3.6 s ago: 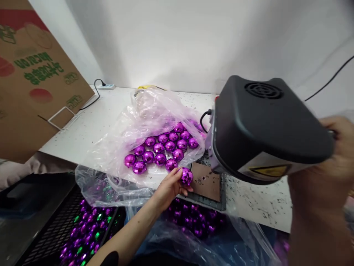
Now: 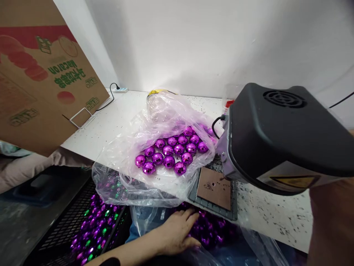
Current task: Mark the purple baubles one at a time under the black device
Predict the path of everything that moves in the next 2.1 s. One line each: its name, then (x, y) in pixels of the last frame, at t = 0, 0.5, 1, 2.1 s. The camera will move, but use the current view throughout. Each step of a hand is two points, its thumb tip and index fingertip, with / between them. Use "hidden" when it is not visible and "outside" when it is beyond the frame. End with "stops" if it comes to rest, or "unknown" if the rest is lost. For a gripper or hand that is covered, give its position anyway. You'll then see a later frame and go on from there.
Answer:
purple faceted bauble: (180, 168) (182, 166) (191, 177) (218, 184)
left hand: (202, 251)/(205, 217) (177, 171)/(189, 164) (189, 177)/(193, 169) (224, 191)/(220, 174)

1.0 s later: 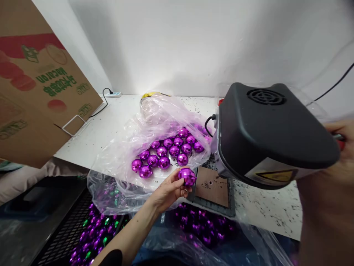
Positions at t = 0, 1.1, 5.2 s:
purple faceted bauble: (187, 178) (214, 182) hidden
left hand: (185, 179)/(189, 169) (220, 189)/(216, 173) (150, 175)/(153, 168)

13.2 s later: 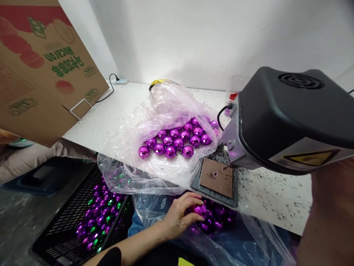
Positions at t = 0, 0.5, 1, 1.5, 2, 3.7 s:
purple faceted bauble: (188, 151) (188, 151) (188, 149) (201, 163) (211, 168) (219, 172)
red-handled press lever: hidden hidden outside outside outside (308, 207)
left hand: (204, 219)/(204, 204) (199, 218)/(199, 197) (184, 152)/(194, 147) (203, 159)/(204, 155) (218, 171)/(214, 162) (226, 178)/(224, 166)

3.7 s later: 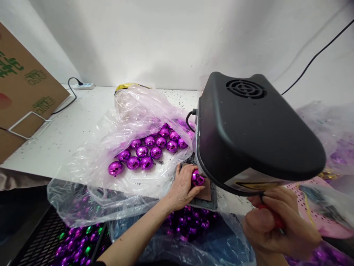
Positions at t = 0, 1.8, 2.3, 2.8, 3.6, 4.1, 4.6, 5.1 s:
purple faceted bauble: (147, 163) (147, 163) (149, 166) (174, 178) (200, 180) (197, 179) stops
red-handled press lever: (271, 216) hidden hidden hidden (309, 140) (313, 143) (277, 221) (267, 221)
left hand: (204, 185)/(202, 171) (196, 239)/(193, 207) (154, 168)/(151, 158) (174, 174)/(178, 172) (202, 187)/(201, 173) (203, 185)/(202, 173) (202, 187)/(201, 170) (203, 187)/(201, 170)

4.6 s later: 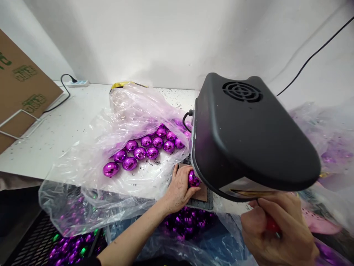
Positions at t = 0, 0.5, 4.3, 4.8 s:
red-handled press lever: (271, 223) (261, 223) hidden hidden
left hand: (199, 187)/(197, 171) (199, 188)/(197, 170) (150, 172)/(152, 172) (153, 160)/(157, 147)
right hand: (248, 202)/(252, 209) (243, 203)/(240, 205) unknown

